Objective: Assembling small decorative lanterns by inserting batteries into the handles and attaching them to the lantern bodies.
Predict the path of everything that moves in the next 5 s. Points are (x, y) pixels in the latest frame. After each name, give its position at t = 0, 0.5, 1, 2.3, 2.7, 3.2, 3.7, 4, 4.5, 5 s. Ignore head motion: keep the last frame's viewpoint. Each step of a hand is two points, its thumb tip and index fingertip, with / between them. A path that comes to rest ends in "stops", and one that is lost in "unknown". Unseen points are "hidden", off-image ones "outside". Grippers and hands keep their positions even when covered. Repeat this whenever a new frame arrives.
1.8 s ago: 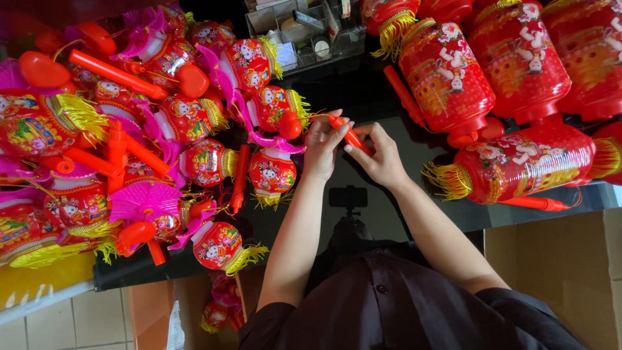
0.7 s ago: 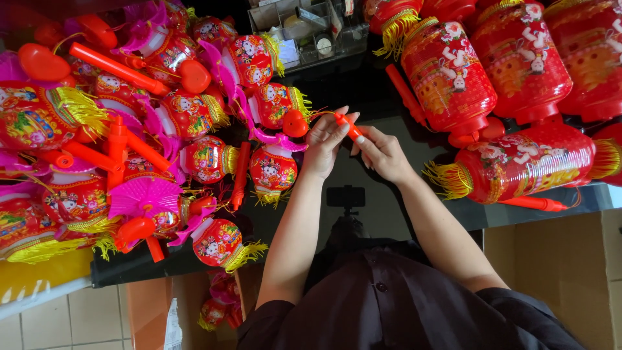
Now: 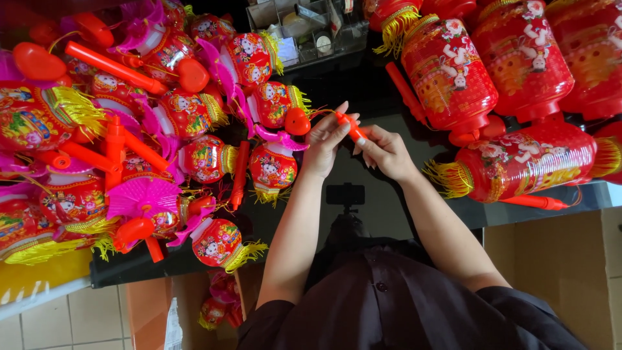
small red lantern with pink roof: (272, 167) (272, 167) (272, 167) (272, 167) (272, 167) (272, 167) (272, 167) (272, 167) (272, 167) (286, 165)
red plastic handle tube: (354, 131) (352, 134) (355, 131) (355, 131) (359, 133) (358, 134) (359, 133) (358, 134) (359, 136) (364, 142)
left hand: (350, 126)/(346, 105) (346, 125)/(344, 108) (348, 123)/(347, 106) (347, 125)/(348, 107) (350, 126)/(350, 107) (349, 126)/(350, 107) (350, 126)/(351, 108) (351, 127)/(354, 108) (356, 134)/(350, 108) (310, 173)/(260, 135)
right hand: (358, 136)/(353, 140) (354, 144)/(354, 138) (354, 145)/(360, 131) (358, 134)/(354, 147) (353, 146)/(354, 140) (351, 145)/(362, 126) (352, 144)/(359, 127) (365, 135)/(354, 130) stops

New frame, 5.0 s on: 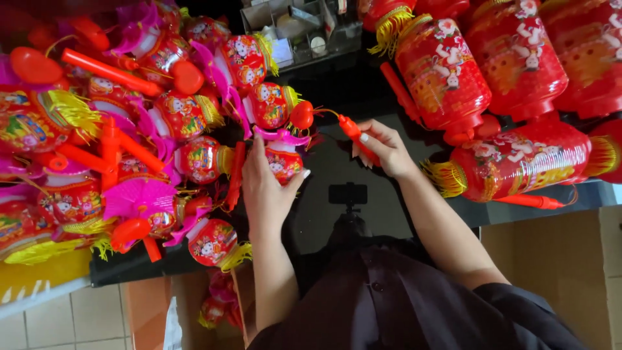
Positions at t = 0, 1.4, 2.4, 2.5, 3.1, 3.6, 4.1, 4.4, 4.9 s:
small red lantern with pink roof: (282, 163) (320, 139) (320, 138) (319, 137) (322, 137) (322, 137) (327, 140) (337, 133) (342, 125)
red plastic handle tube: (361, 141) (370, 127) (370, 126) (367, 125) (373, 126) (373, 124) (371, 124) (364, 129) (373, 123)
left hand: (306, 172)/(256, 134) (301, 154)/(317, 123) (302, 151)/(315, 122) (301, 150)/(313, 121) (305, 151)/(317, 122) (305, 150)/(318, 122) (315, 153)/(320, 125) (331, 148)/(321, 128) (351, 162)/(353, 186)
right hand: (362, 135)/(351, 134) (377, 123)/(357, 130) (374, 125)/(357, 125) (372, 126)/(355, 122) (377, 122)/(361, 130) (378, 121)/(363, 133) (375, 144)/(359, 126) (345, 145)/(346, 122) (355, 132)/(356, 117)

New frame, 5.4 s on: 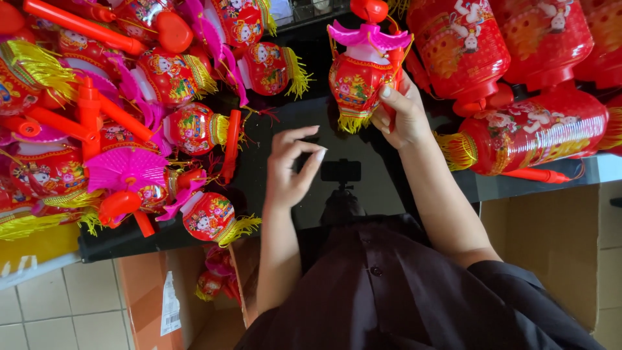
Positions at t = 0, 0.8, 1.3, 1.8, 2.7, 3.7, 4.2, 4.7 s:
small red lantern with pink roof: (361, 81) (359, 83) (357, 99) (344, 114) (343, 132) (332, 138) (323, 121) (345, 117)
red plastic handle tube: (394, 83) (392, 99) (386, 145) (383, 114) (409, 118) (407, 120) (387, 122) (391, 146)
left hand: (321, 151)/(322, 149) (332, 152)/(344, 142) (303, 106)/(292, 77) (325, 106)/(344, 103) (348, 166)/(329, 113) (340, 187)/(330, 150) (286, 129)/(348, 113) (359, 142)/(331, 95)
right hand: (380, 86)/(378, 73) (387, 89)/(377, 78) (398, 84)/(360, 104) (395, 103)/(370, 117) (392, 137)/(397, 113) (409, 132)/(399, 105) (399, 112)/(371, 103) (368, 153)/(355, 105)

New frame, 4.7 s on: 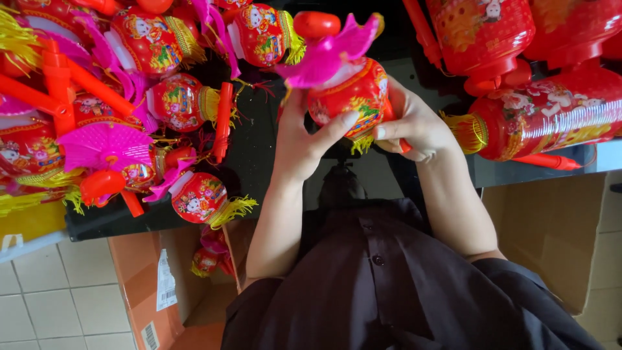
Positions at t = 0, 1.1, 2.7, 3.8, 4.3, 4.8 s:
small red lantern with pink roof: (345, 92) (368, 83) (374, 114) (320, 169) (313, 107) (291, 115)
red plastic handle tube: (394, 126) hidden hidden hidden (393, 91) (381, 94)
left hand: (360, 121)/(329, 66) (375, 139)/(339, 85) (317, 112)/(387, 153) (278, 110)/(304, 101) (293, 104)/(296, 96) (372, 153)/(361, 128)
right hand: (369, 134)/(357, 79) (407, 87)/(415, 85) (414, 107)/(417, 84) (366, 130)/(344, 114) (399, 94)/(392, 69) (388, 95)/(381, 77)

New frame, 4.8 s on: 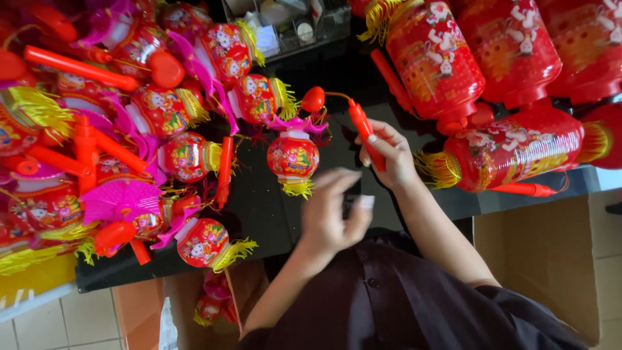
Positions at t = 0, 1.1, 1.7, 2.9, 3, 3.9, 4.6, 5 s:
red plastic handle tube: (366, 135) (363, 145) (350, 133) (359, 138) (360, 140) (361, 149) (356, 131) (387, 117)
blue and white AA battery: hidden hidden hidden hidden hidden hidden (343, 165) (344, 147)
left hand: (360, 188)/(348, 167) (340, 125)/(350, 113) (334, 123)/(341, 112) (327, 122)/(337, 114) (328, 123)/(339, 115) (329, 120)/(344, 117) (339, 116)/(351, 134) (336, 122)/(353, 123)
right hand: (373, 136)/(365, 121) (376, 138)/(358, 159) (369, 142)/(361, 141) (369, 150)/(379, 136) (374, 149)/(378, 139) (363, 164)/(368, 153) (353, 131)/(366, 135) (380, 126)/(385, 123)

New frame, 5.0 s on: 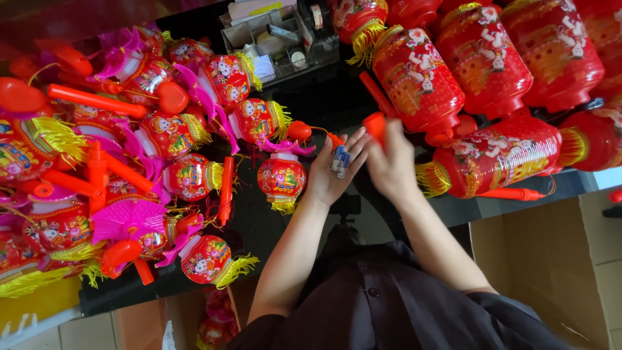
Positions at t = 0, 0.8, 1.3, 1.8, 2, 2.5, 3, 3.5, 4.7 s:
red plastic handle tube: (375, 129) (349, 140) (372, 167) (344, 160) (343, 159) (348, 165) (345, 166) (345, 166) (346, 160)
blue and white AA battery: (337, 159) (345, 152) (351, 147) stops
blue and white AA battery: (344, 164) (356, 153) (364, 146) stops
left hand: (330, 138)/(346, 138) (329, 139)/(334, 133) (335, 143)/(339, 134) (322, 138)/(332, 132) (321, 138)/(330, 131) (327, 142)/(331, 130) (325, 140)/(330, 132) (323, 139)/(330, 132) (322, 139)/(328, 127)
right hand: (369, 138)/(373, 135) (354, 152)/(357, 134) (359, 167)/(363, 148) (348, 169)/(342, 168) (349, 169)/(343, 169) (346, 173)/(353, 164) (342, 175)/(351, 170) (344, 176)/(352, 170) (350, 169)/(360, 165)

